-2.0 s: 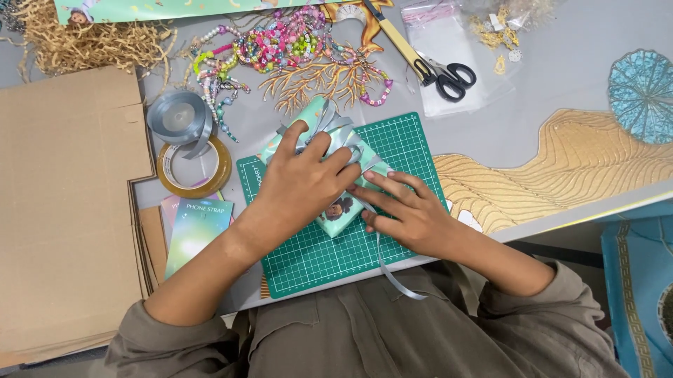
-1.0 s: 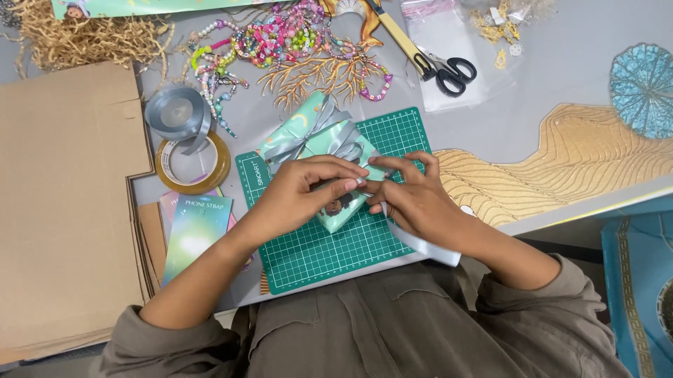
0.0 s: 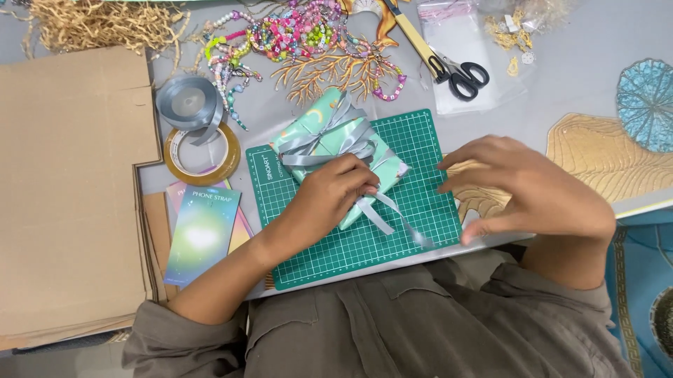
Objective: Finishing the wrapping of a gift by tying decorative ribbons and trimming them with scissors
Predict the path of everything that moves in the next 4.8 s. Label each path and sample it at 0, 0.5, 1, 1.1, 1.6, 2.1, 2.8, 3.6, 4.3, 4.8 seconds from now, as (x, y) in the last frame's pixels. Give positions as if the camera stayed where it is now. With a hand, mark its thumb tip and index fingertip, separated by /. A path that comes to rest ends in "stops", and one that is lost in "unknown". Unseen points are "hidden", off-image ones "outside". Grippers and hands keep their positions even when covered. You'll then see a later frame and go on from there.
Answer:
left hand: (371, 189)/(376, 186) (367, 175)/(377, 180) (357, 161)/(368, 167) (359, 164)/(367, 170) (363, 166)/(374, 166) (358, 164)/(367, 166) (367, 180)/(365, 172) (370, 182)/(386, 181) (371, 186)/(385, 184) (375, 190)/(383, 181)
right hand: (464, 244)/(441, 196) (384, 211)/(378, 207) (379, 215)/(373, 211) (380, 212)/(371, 205) (384, 210)/(376, 204) (385, 216)/(380, 212) (385, 208)/(372, 190) (388, 211)/(377, 196) (385, 201)/(382, 193) (384, 181)/(385, 174)

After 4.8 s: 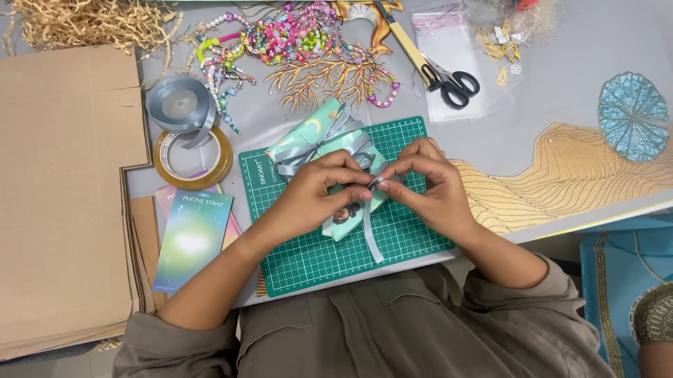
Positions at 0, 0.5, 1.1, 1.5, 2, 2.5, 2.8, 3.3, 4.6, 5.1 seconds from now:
silver-blue satin ribbon piece: (372, 189) (369, 187) (367, 190) (359, 190) (357, 183) (357, 191) (361, 191) (361, 185) (367, 187) (367, 190)
left hand: (370, 194)/(379, 184) (368, 185)/(377, 183) (366, 179)/(364, 182) (362, 180)/(360, 183) (356, 181)/(354, 175) (357, 186)/(363, 182) (360, 183)/(367, 184) (353, 189)/(369, 168) (356, 182)/(371, 191) (353, 193)/(358, 201)
right hand: (379, 185)/(380, 177) (376, 186)/(374, 177) (378, 184)/(376, 186) (364, 194)/(366, 194) (363, 198)/(360, 196) (365, 195)/(364, 194) (372, 191)/(393, 189) (367, 188)/(382, 164) (375, 181)/(369, 182) (376, 179)/(375, 179)

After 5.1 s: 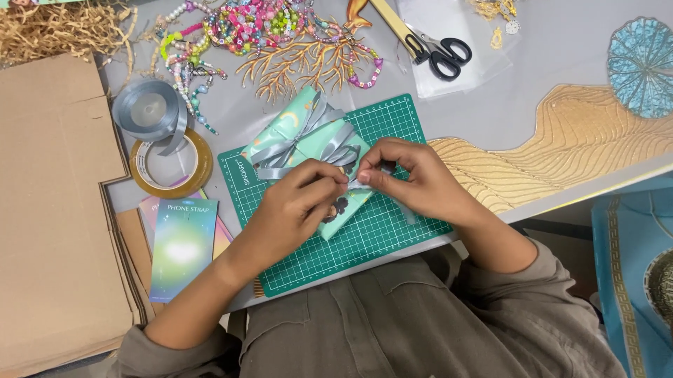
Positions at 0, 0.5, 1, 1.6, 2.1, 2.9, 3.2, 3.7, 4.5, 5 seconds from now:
mint green wrapped gift box: (313, 161) (313, 161) (313, 161) (313, 149) (305, 143) (305, 143) (314, 150) (306, 145) stops
silver-blue satin ribbon piece: (354, 185) (347, 185) (353, 184) (343, 181) (332, 175) (332, 182) (332, 182) (327, 181) (298, 182) (302, 180)
left hand: (337, 193)/(342, 201) (324, 201)/(319, 217) (331, 208)/(331, 217) (304, 195)/(318, 185) (297, 188)/(296, 192) (251, 160)/(227, 138) (293, 181)/(248, 146) (301, 198)/(304, 190) (294, 189)/(288, 158) (306, 204)/(303, 194)
right hand: (359, 175)/(358, 176) (374, 155)/(368, 157) (374, 176)/(365, 167) (363, 172)/(358, 166) (362, 166)/(357, 158) (388, 110)/(379, 106) (367, 143)/(364, 131) (349, 188)/(343, 176) (308, 183)/(306, 185) (311, 177)/(314, 173)

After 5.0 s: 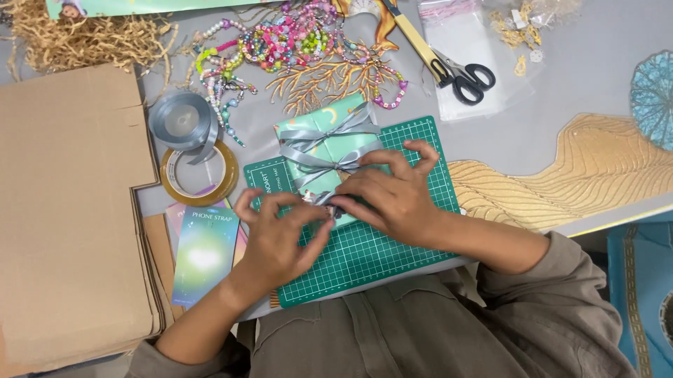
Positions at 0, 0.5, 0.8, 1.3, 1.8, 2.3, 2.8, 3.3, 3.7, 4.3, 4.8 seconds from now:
mint green wrapped gift box: (332, 163) (332, 163) (332, 163) (336, 163) (328, 151) (332, 152) (332, 153) (337, 155) (332, 158) (355, 124) (321, 96)
silver-blue satin ribbon piece: (328, 198) (347, 193) (343, 197) stops
left hand: (329, 220)/(327, 211) (322, 206)/(328, 193) (288, 193)/(268, 184) (314, 202)/(270, 155) (289, 173)/(275, 132) (298, 181)/(275, 135) (283, 155)/(271, 124) (263, 151)/(278, 132) (265, 153)/(269, 142) (310, 170)/(281, 125) (303, 155)/(274, 109)
right hand: (335, 195)/(338, 191) (373, 209)/(369, 192) (397, 158)/(390, 149) (389, 156)/(380, 146) (378, 171)/(385, 137) (381, 135)/(370, 101) (376, 131)/(367, 108) (382, 118)/(367, 108) (371, 136)/(358, 107) (400, 104)/(384, 83) (414, 53)/(428, 36)

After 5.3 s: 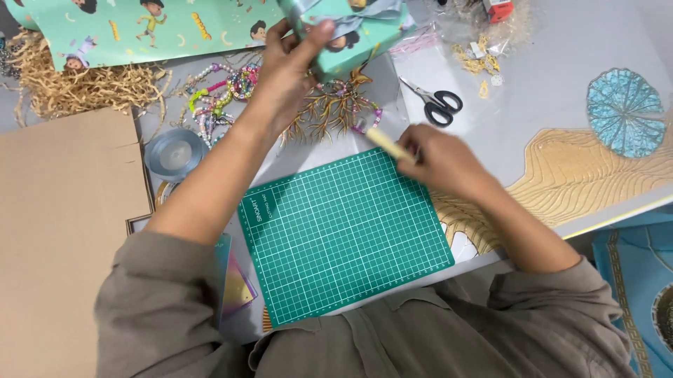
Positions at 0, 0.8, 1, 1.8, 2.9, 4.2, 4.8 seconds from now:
mint green wrapped gift box: (347, 26) (397, 28) (397, 27) (393, 33) (398, 29) (404, 28) (399, 24)
yellow utility knife: (389, 145) (379, 168) stops
left hand: (327, 27)/(305, 15) (371, 27)/(341, 22) (385, 67)/(370, 45) (387, 82)/(360, 50) (387, 94)/(360, 65) (364, 72)/(361, 56) (352, 71)/(341, 55)
right hand: (402, 164)/(403, 153) (424, 72)/(444, 41) (427, 69)/(445, 37) (419, 76)/(439, 35) (409, 80)/(451, 38) (413, 80)/(460, 44) (412, 72)/(450, 30)

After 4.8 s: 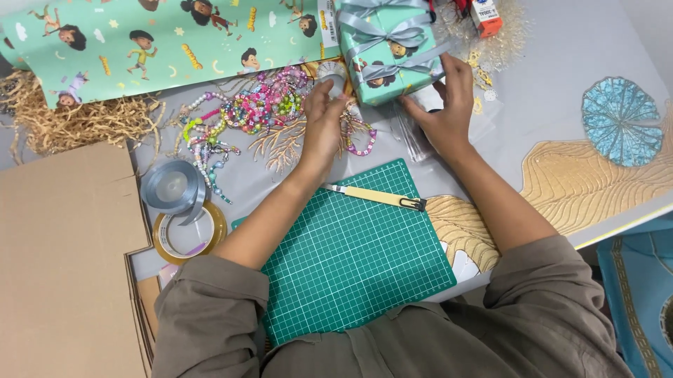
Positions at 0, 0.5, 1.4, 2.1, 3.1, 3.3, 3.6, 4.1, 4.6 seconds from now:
mint green wrapped gift box: (388, 48) (382, 55) (382, 64) stops
black-handled scissors: (429, 126) (429, 126) (429, 126) (431, 126) (435, 134) (444, 153) (449, 158) (454, 157) (463, 170)
clear plastic bags: (421, 128) (421, 128) (421, 128) (442, 121) (446, 125) (452, 133) (457, 136) (457, 136) (451, 135)
left hand: (343, 95)/(332, 78) (353, 76)/(343, 72) (263, 126)/(262, 100) (352, 208)/(357, 192) (439, 149)/(413, 131) (433, 173)/(434, 142) (400, 100)/(407, 102) (419, 138)/(431, 125) (405, 136)/(422, 130)
right hand: (404, 94)/(439, 52) (428, 45)/(412, 38) (407, 91)/(442, 34) (401, 139)/(430, 104) (449, 127)/(452, 119) (459, 151)/(466, 135) (473, 146)/(518, 93) (452, 175)/(458, 152) (459, 191)/(459, 157)

